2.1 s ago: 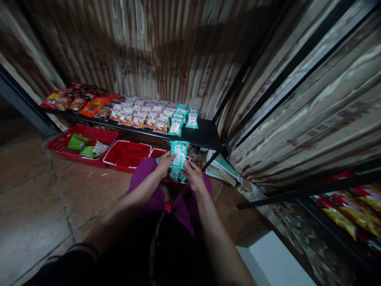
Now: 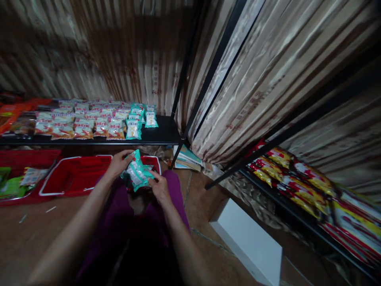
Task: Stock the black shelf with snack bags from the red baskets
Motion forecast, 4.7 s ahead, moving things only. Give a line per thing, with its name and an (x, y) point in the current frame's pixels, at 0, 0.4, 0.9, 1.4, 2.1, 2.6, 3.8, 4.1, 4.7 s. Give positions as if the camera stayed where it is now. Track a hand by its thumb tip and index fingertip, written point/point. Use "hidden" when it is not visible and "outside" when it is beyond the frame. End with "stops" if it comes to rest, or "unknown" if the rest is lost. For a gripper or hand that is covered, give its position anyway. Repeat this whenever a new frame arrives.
teal and white snack bag: (139, 171) (141, 169) (140, 164) (139, 163) (137, 164) (148, 159) (148, 170) (146, 172) (142, 166)
left hand: (136, 155)/(136, 153) (137, 152)/(134, 154) (128, 150)/(127, 151) (128, 153)/(129, 153) (130, 150)/(130, 151) (150, 145)/(152, 144) (144, 169)/(146, 166) (143, 173)/(145, 168) (139, 169)/(142, 165)
right hand: (148, 179)/(147, 171) (151, 177)/(151, 169) (152, 172)/(153, 168) (156, 171)/(152, 168) (145, 180)/(137, 178) (143, 178)/(143, 173) (158, 157)/(160, 160) (158, 153)/(160, 159) (154, 151)/(153, 157)

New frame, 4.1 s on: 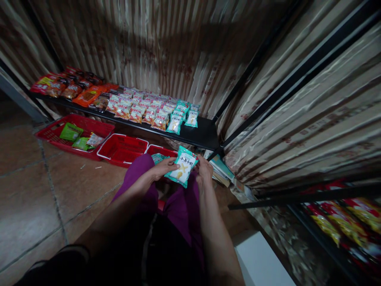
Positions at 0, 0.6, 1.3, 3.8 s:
teal and white snack bag: (182, 166) (180, 160) (176, 157) (197, 118)
left hand: (182, 166)/(182, 162) (180, 161)/(180, 159) (175, 158)/(176, 157) (196, 123)/(192, 117)
right hand: (198, 153)/(197, 159) (195, 150)/(191, 155) (180, 168)/(182, 163) unknown

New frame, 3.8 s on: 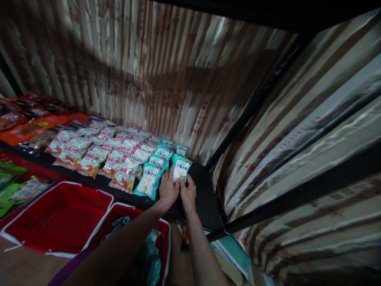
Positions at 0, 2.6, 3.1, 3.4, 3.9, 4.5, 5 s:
teal and white snack bag: (180, 170) (171, 176) stops
teal and white snack bag: hidden (145, 251) (150, 254) (141, 267) outside outside outside

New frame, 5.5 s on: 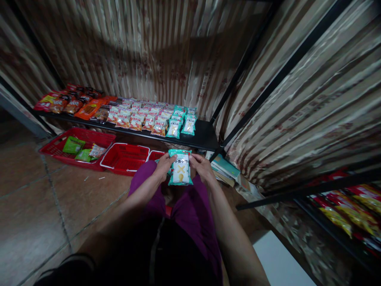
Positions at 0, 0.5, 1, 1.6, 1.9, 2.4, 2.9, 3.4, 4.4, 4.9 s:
teal and white snack bag: (180, 168) (184, 171) (180, 158) (182, 156) (181, 156) (186, 154) (184, 155) (179, 155) (181, 161) (182, 164)
left hand: (180, 156)/(178, 157) (183, 158)/(181, 159) (177, 146)/(175, 149) (182, 160)/(181, 159) (180, 160)/(179, 158) (182, 159)/(179, 155) (179, 150)/(179, 149) (169, 145)/(170, 150) (176, 147)/(175, 147) (174, 149)/(174, 148)

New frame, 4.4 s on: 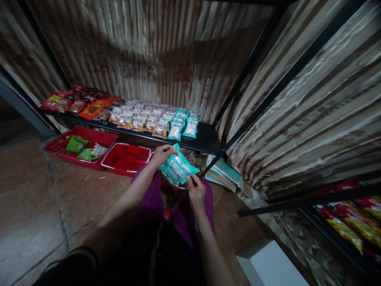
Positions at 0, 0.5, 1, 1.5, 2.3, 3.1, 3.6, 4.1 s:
teal and white snack bag: (182, 164) (182, 168) (186, 167) (185, 166) (189, 166) (192, 162) (192, 163) (194, 151)
left hand: (176, 150)/(176, 149) (175, 152)/(175, 151) (176, 153)/(175, 155) (179, 158)/(176, 158) (186, 158)/(184, 163) (187, 165)/(183, 165) (188, 166)/(184, 166) (189, 155)/(187, 152)
right hand: (188, 177)/(187, 175) (198, 174)/(196, 174) (201, 174)/(200, 175) (197, 175)/(203, 172) (185, 175)/(195, 166) (196, 169)/(198, 165) (192, 172)/(197, 166) (197, 158)/(199, 155)

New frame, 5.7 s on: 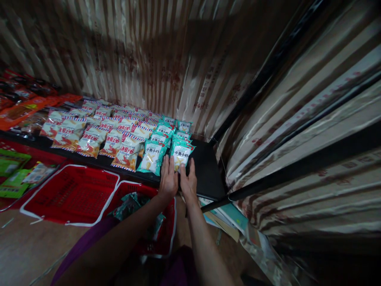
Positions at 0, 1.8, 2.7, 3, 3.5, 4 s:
left hand: (176, 171)/(172, 157) (179, 166)/(172, 153) (182, 163)/(173, 150) (182, 160)/(174, 147) (182, 158)/(174, 145) (180, 157)/(172, 145)

